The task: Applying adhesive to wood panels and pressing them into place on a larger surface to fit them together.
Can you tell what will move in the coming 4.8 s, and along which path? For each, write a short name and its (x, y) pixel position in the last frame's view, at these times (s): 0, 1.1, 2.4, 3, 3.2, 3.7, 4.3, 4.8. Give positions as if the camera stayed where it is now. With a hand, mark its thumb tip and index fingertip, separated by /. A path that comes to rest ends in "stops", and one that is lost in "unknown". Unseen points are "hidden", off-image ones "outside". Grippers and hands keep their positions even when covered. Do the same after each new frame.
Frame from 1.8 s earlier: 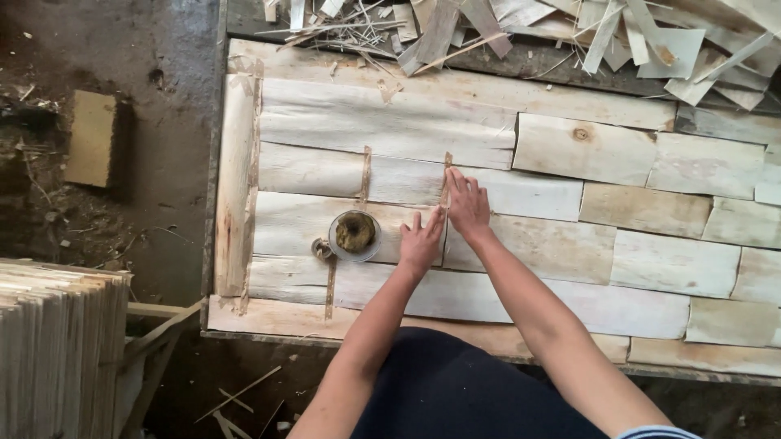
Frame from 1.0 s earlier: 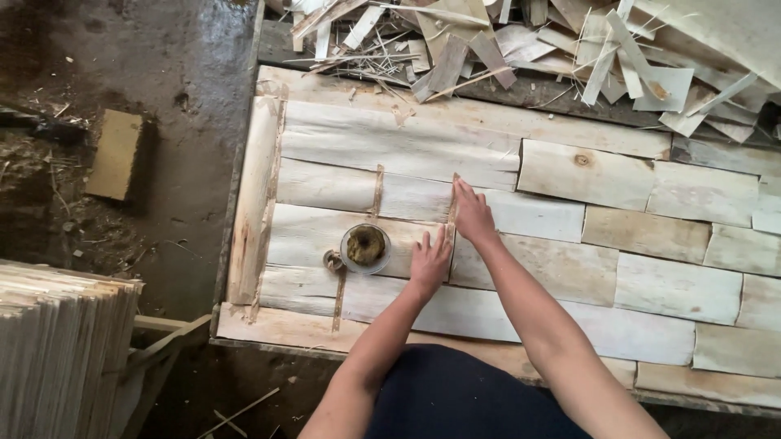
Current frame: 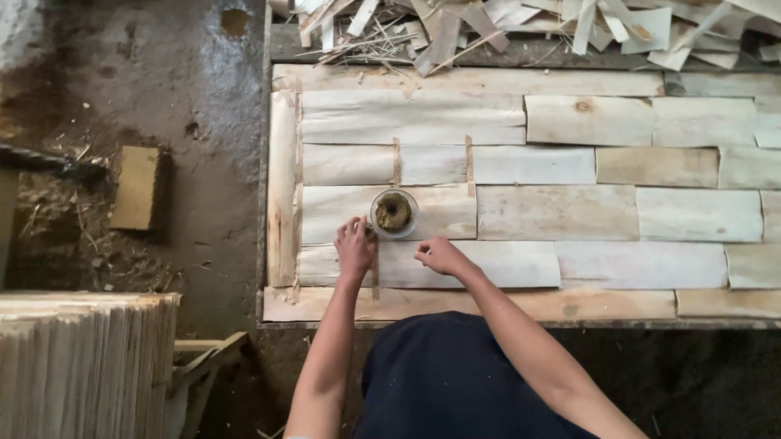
small roll of brown tape: (367, 232) (378, 241) (381, 244) (379, 247) (379, 244) (356, 246) stops
short strip of brown tape: hidden hidden hidden hidden hidden (419, 215) (393, 214) (396, 215)
left hand: (371, 245)/(366, 219) (392, 248)/(384, 223) (393, 243)/(397, 234) (384, 237)/(396, 230) (382, 236)/(393, 228) (369, 256)/(356, 231) (398, 249)/(399, 217) (401, 249)/(397, 215)
right hand: (415, 256)/(418, 262) (389, 242)/(394, 236) (392, 244)/(396, 229) (383, 241)/(389, 231) (385, 240)/(393, 229) (421, 216)/(420, 211) (404, 212)/(404, 209) (400, 217)/(401, 223)

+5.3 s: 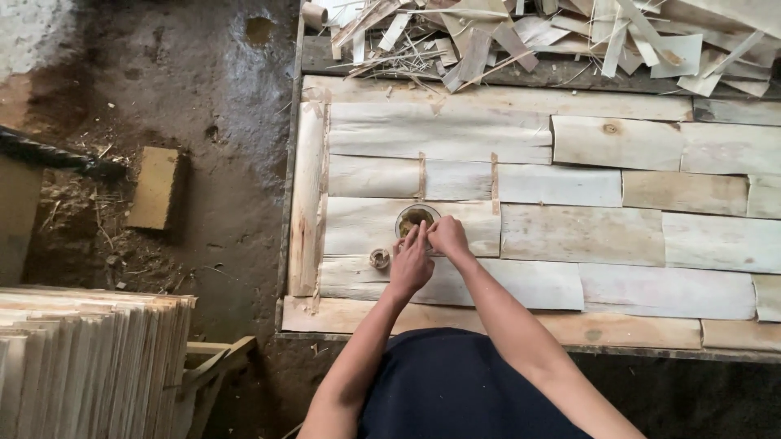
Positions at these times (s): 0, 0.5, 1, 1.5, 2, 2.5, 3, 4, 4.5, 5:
short strip of brown tape: (423, 232) (445, 217) (487, 152) (441, 100) (440, 105) (439, 100) (434, 101) (442, 97) (437, 103) (436, 106)
thin curved wood sliver: hidden hidden hidden (430, 79) (431, 86) (411, 109) stops
left hand: (427, 264)/(424, 224) (435, 255)/(431, 217) (430, 145)/(437, 117) (430, 142)/(438, 114) (428, 137)/(437, 112) stops
right hand: (430, 231)/(426, 238) (455, 221)/(455, 222) (493, 157)/(492, 160) (447, 90)/(450, 70) (448, 84)/(452, 57) (445, 97)/(442, 86) (438, 96)/(426, 79) (448, 81)/(452, 84) (435, 94)/(437, 92) (436, 100)/(437, 96)

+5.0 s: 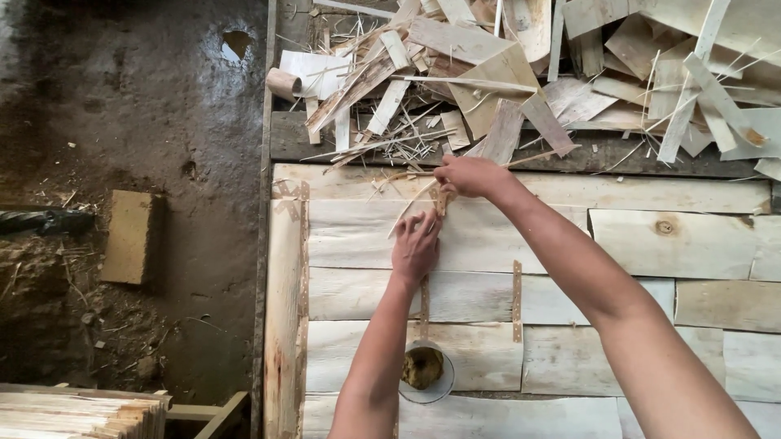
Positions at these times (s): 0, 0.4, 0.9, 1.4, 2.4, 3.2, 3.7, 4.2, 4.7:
right hand: (442, 193)/(443, 186) (442, 191)/(441, 184) (445, 191)/(442, 180) (444, 193)/(450, 185) (452, 218)/(438, 196) (458, 224)/(443, 205) (454, 227)/(444, 200) stops

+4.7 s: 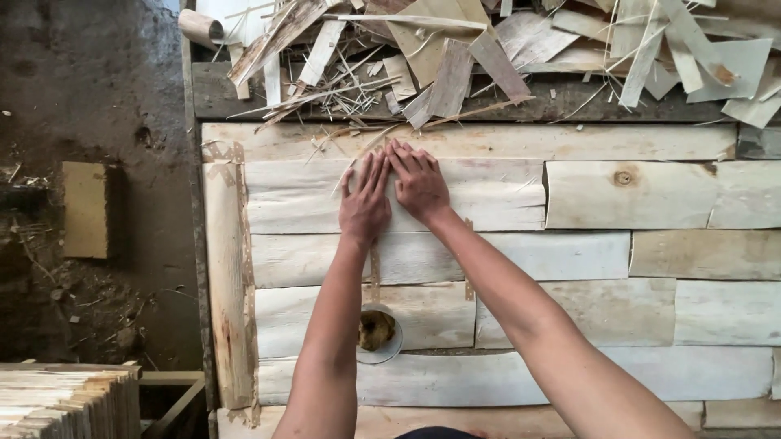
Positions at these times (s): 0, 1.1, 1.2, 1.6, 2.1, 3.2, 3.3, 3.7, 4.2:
small roll of brown tape: hidden hidden hidden hidden hidden (330, 355) (349, 351) (488, 358) (635, 393)
clear bowl with brown sponge: (377, 333) (377, 333) (377, 333) (377, 333) (377, 333) (418, 330) (461, 328) (591, 347) (661, 373)
left hand: (380, 197)/(390, 159) (378, 192)/(388, 156) (378, 192)/(388, 156) (377, 191)/(388, 157) (379, 196)/(388, 158) (344, 363)/(331, 342) (362, 359)/(349, 335) (499, 371)/(493, 339) (636, 413)/(646, 376)
right hand: (401, 179)/(384, 148) (400, 274)/(368, 257) (399, 275)/(369, 259) (399, 275)/(371, 260) (398, 285)/(373, 268) (447, 337)/(441, 339) (489, 340)/(482, 341) (605, 368)/(592, 367) (682, 396)/(689, 383)

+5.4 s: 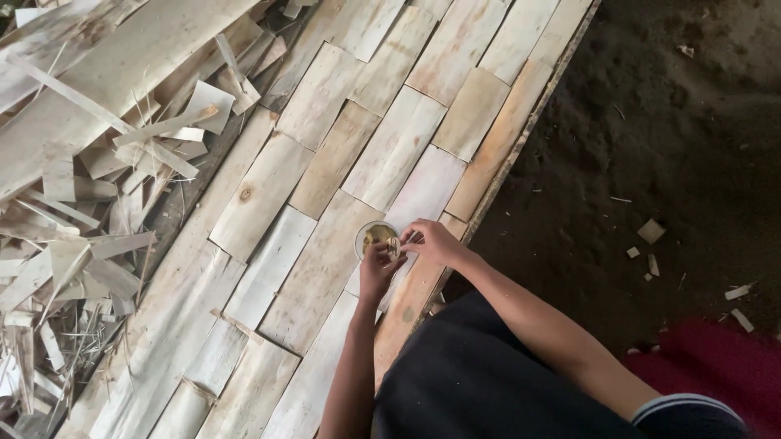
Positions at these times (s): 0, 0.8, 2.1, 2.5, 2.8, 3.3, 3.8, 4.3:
small roll of brown tape: (390, 249) (392, 256) (387, 277) (382, 275) stops
long strip of brown tape: hidden hidden (403, 245) (401, 244) (392, 237) (389, 241) stops
left hand: (409, 258)/(389, 244) (400, 246)/(403, 247) (393, 265)/(400, 274) (385, 268)/(391, 270) (385, 265)/(390, 268) (383, 261)/(384, 259) stops
right hand: (399, 249)/(401, 240) (401, 241)/(399, 233) (413, 229)/(415, 222) (418, 224)/(422, 213) (409, 231)/(420, 215) (380, 264)/(389, 263) (380, 265)/(382, 252) (383, 262)/(381, 251)

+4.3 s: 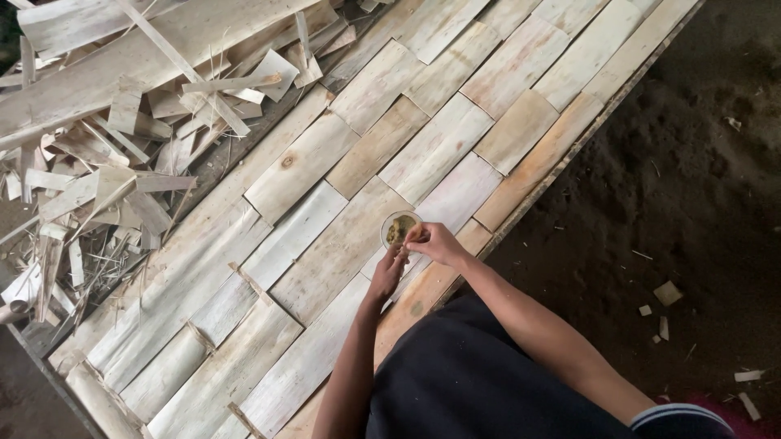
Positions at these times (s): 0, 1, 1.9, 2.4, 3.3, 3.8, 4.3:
small roll of brown tape: (399, 256) (400, 256) (334, 261) stops
long strip of brown tape: (411, 232) (412, 229) (456, 205) (425, 206) (372, 240) stops
left hand: (405, 251)/(410, 247) (402, 244)/(409, 254) (349, 258)/(334, 248) (387, 245)/(381, 241) (416, 265)/(406, 233) (418, 264)/(401, 231) (421, 263)/(402, 227)
right hand: (406, 248)/(406, 238) (403, 249)/(408, 236) (437, 215)/(444, 211) (428, 209)/(434, 205) (411, 236)/(410, 232) (406, 238)/(410, 240) (414, 237)/(414, 243)

